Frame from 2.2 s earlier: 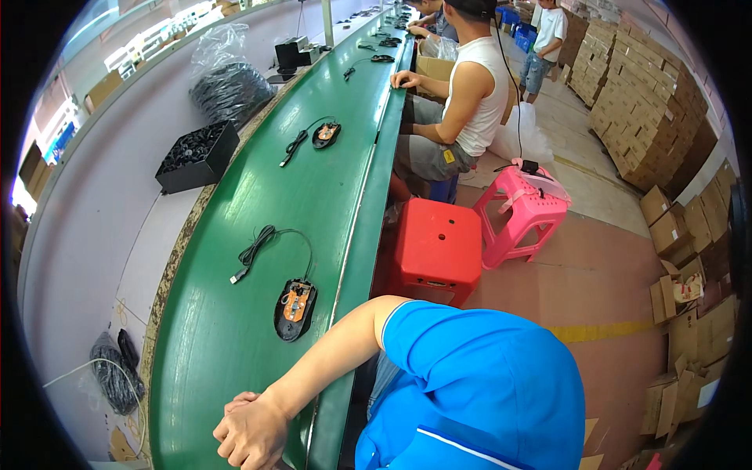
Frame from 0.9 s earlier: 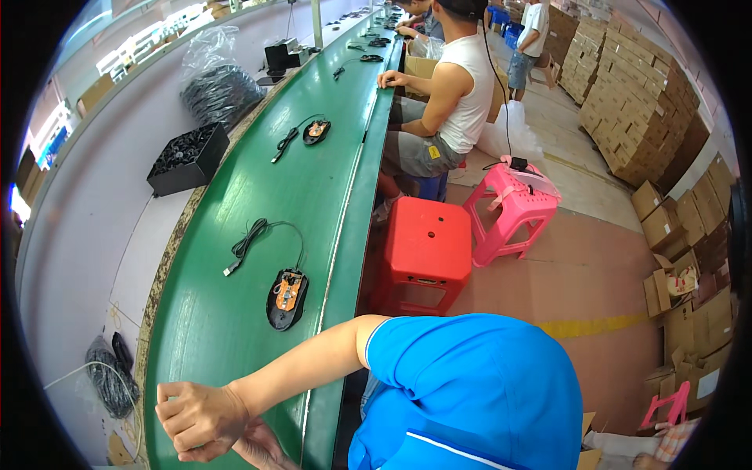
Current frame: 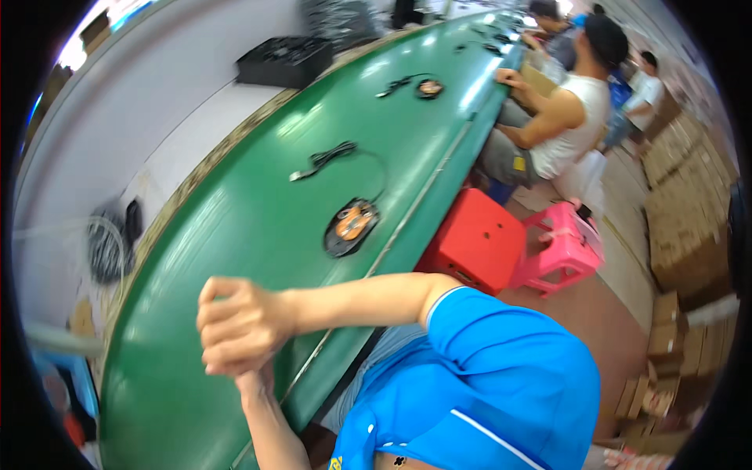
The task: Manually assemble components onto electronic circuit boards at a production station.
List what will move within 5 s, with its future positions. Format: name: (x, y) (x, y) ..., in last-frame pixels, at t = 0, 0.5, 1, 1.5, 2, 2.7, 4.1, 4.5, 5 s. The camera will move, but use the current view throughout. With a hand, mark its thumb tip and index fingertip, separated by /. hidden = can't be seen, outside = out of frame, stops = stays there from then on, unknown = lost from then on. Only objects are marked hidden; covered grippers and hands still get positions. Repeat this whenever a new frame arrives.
left hand: (233, 335)/(234, 318) (259, 330)/(256, 339) (313, 303)/(309, 294) (246, 324)/(203, 302) (272, 328)/(229, 301) (317, 322)/(306, 290) (303, 340)/(264, 308) (321, 330)/(303, 296) (325, 314)/(303, 275)
right hand: (206, 361)/(216, 357) (251, 371)/(258, 363) (299, 353)/(292, 355) (263, 313)/(244, 306) (256, 302)/(241, 299) (257, 318)/(243, 310) (241, 323)/(233, 318) (261, 320)/(241, 308) (310, 332)/(289, 329)

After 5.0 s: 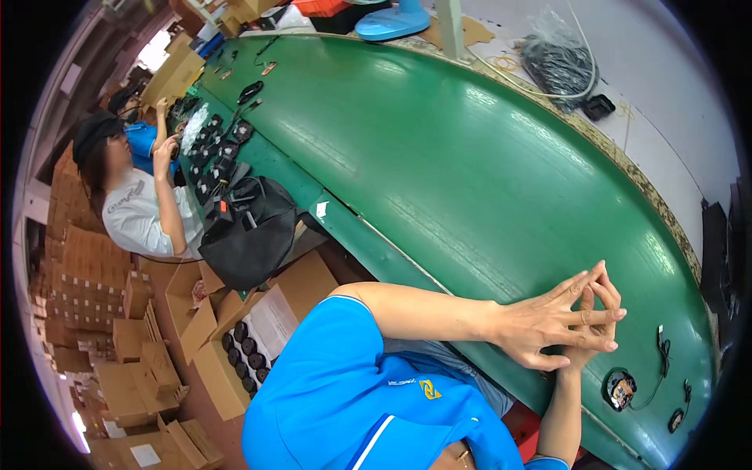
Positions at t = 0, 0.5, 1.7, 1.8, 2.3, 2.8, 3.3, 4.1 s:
left hand: (562, 355)/(610, 350) (550, 352)/(597, 349) (544, 345)/(592, 347) (544, 345)/(592, 347) (543, 346)/(590, 346) (542, 343)/(590, 346) (542, 345)/(592, 347) (546, 343)/(601, 341)
right hand: (554, 349)/(569, 338) (562, 283)/(577, 275) (558, 280)/(568, 276) stops

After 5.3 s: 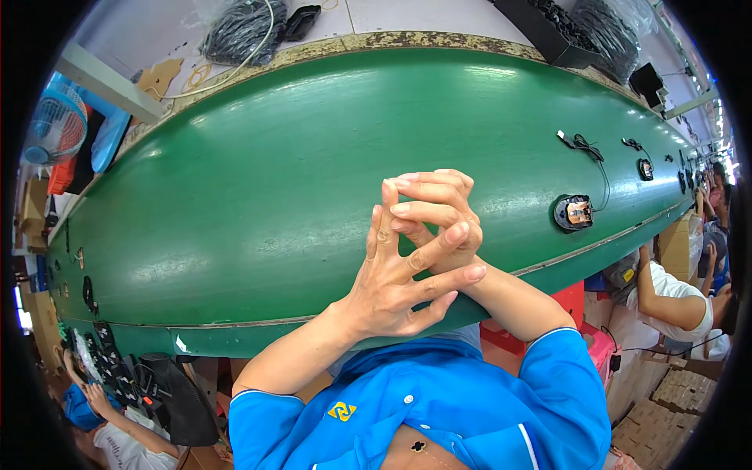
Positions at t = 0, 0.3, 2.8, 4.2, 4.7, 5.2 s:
left hand: (447, 284)/(486, 259) (448, 284)/(483, 263) (450, 282)/(492, 257) (422, 251)/(438, 219) (419, 241)/(428, 218) (420, 252)/(427, 230)
right hand: (385, 230)/(387, 220) (384, 231)/(387, 221) (392, 227)/(398, 222) (423, 192)/(418, 183) (411, 204)/(410, 198) (409, 204)/(412, 204)

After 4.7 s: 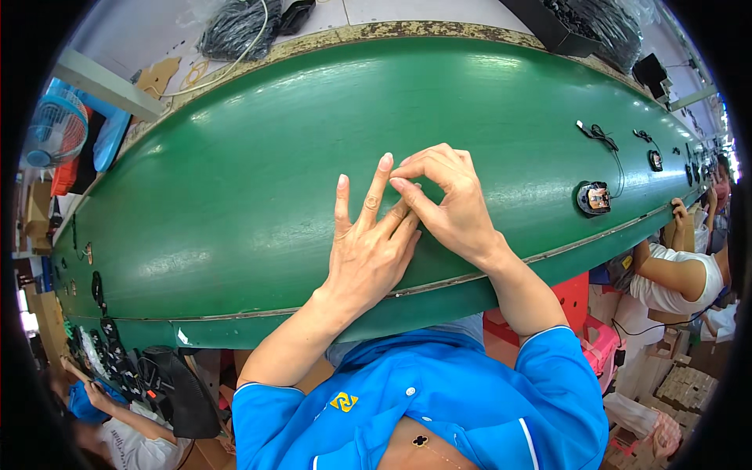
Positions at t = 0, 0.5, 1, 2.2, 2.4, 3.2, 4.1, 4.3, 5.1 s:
right hand: (400, 191)/(399, 184) (398, 190)/(400, 191) (400, 193)/(400, 189) (421, 159)/(410, 161) (424, 156)/(412, 158) (407, 186)/(403, 153) (410, 191)/(398, 161) (410, 192)/(398, 160) (436, 149)/(425, 148)

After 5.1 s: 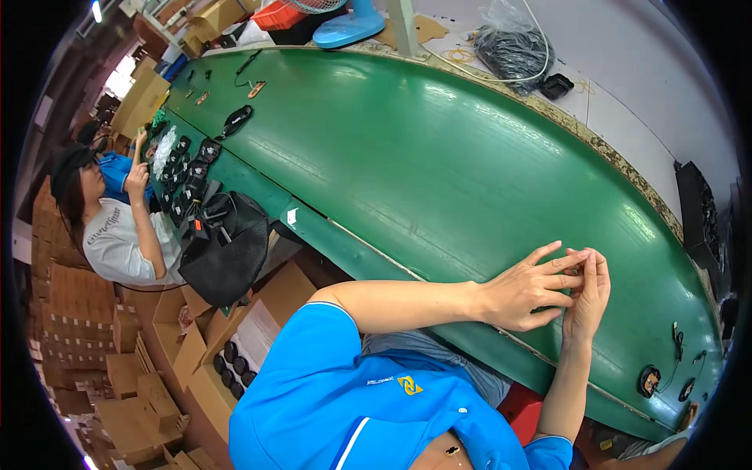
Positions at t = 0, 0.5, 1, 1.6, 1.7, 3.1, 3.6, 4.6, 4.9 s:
black mouse bottom shell: (237, 119) (237, 119) (237, 119) (237, 119) (237, 119) (249, 117) (281, 111) (519, 243) (512, 245)
left hand: (552, 315)/(571, 306) (553, 312)/(571, 305) (553, 317)/(571, 310) (555, 324)/(579, 318) (555, 333)/(580, 326) (274, 104)/(265, 99) (305, 110)/(299, 102) (491, 178)/(488, 128) (320, 82)/(298, 75)
right hand: (591, 257)/(583, 252) (595, 254)/(583, 259) (600, 257)/(586, 268) (611, 259)/(600, 262) (616, 263)/(609, 265) (600, 242)/(592, 237) (592, 236)/(584, 232) (551, 257)/(552, 248) (507, 264)/(514, 245)

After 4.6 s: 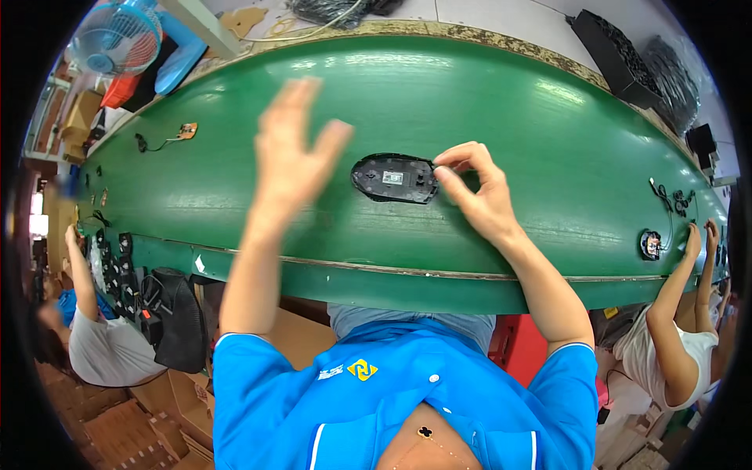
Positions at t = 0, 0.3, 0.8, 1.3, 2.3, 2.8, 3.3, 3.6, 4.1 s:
black mouse bottom shell: (395, 179) (390, 184) (396, 185) (424, 188) stops
orange circuit board with USB cable: (188, 130) (188, 130) (187, 144) (406, 112) (414, 220) (393, 206) (398, 203) (401, 204) (406, 206)
left hand: (335, 130)/(308, 85) (169, 132)/(151, 137) (185, 145)/(184, 140) (411, 84)/(442, 90) (423, 208)/(449, 171) (409, 188)/(425, 179) (426, 179)/(440, 176) (431, 181)/(445, 177) (437, 185)/(452, 177)
right hand: (441, 173)/(439, 163) (399, 204)/(395, 183) (406, 215)/(394, 185) (441, 127)/(451, 82) (470, 183)/(463, 173) (471, 199)/(466, 191) (470, 202)/(471, 197) (473, 200)/(473, 196) (480, 201)/(471, 194)

